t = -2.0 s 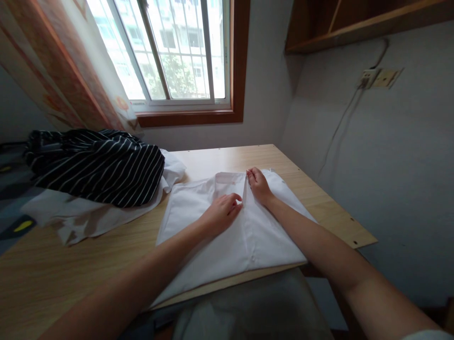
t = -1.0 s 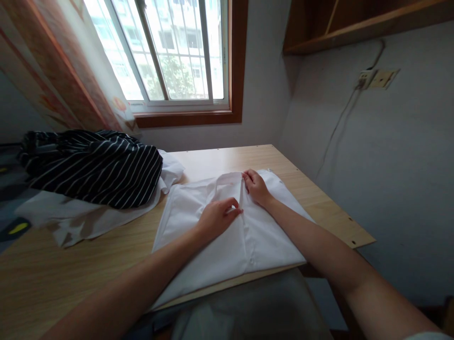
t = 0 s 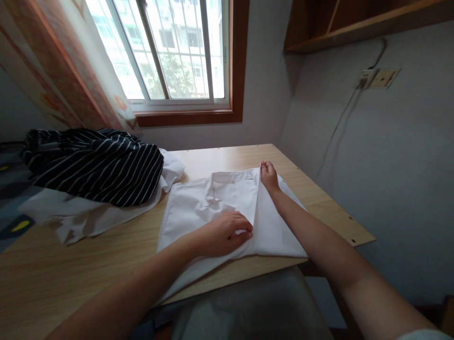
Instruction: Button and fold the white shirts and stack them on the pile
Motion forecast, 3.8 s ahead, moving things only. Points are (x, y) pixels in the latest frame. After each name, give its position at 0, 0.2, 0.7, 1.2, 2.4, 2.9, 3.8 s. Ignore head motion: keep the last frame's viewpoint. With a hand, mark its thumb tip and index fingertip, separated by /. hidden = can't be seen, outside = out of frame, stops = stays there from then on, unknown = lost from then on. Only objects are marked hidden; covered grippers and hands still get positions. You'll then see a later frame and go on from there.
white button-up shirt: (236, 213) (236, 210) (238, 205) (238, 204) (242, 202) (244, 198) (232, 221)
left hand: (250, 234)/(251, 240) (250, 231)/(251, 233) (253, 222)/(252, 219) (255, 220)/(253, 219) (241, 215)/(229, 214) (229, 219)/(222, 209) unknown
right hand: (261, 161)/(261, 168) (266, 158)/(266, 165) (272, 157)/(271, 163) (270, 159)/(268, 165) (267, 157)/(267, 155) (254, 230)/(254, 220) (259, 119)/(267, 121)

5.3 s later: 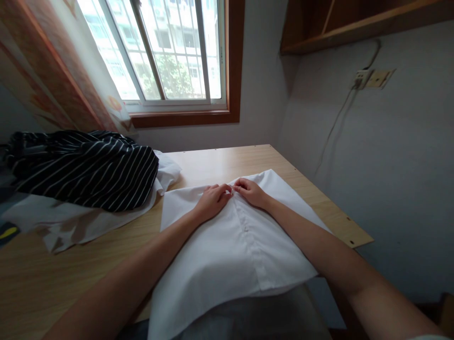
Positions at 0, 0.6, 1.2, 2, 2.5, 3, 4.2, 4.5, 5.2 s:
white button-up shirt: (238, 238) (237, 239) (237, 239) (236, 238) (235, 235) (236, 235) (234, 236) (231, 243) (231, 202)
left hand: (229, 194)/(231, 194) (232, 196)/(231, 198) (230, 199)/(231, 200) (227, 196)/(222, 198) (239, 211)/(241, 214) (239, 214)/(240, 214) (227, 208)/(219, 217) (202, 188)/(196, 178) (190, 148)/(190, 158)
right hand: (234, 187)/(235, 190) (234, 196)/(233, 196) (234, 197)/(237, 199) (235, 194)/(244, 198) (238, 174)/(244, 183) (239, 174)/(244, 183) (245, 168)/(249, 177) (236, 179)/(241, 188) (253, 140)/(259, 144)

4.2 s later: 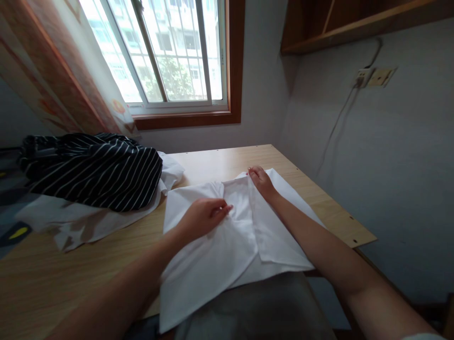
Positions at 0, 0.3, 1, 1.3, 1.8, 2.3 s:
white button-up shirt: (238, 234) (235, 241) (234, 201) (225, 112) (228, 189) (229, 189)
left hand: (230, 207)/(223, 216) (206, 188)/(200, 178) (194, 149)/(194, 159) (171, 67)/(171, 76) (214, 197)/(203, 205) (215, 187)/(212, 189)
right hand: (248, 168)/(251, 177) (239, 179)/(244, 187) (255, 140)/(261, 144) (295, 70)/(291, 62) (260, 197)/(261, 199) (244, 183)/(243, 185)

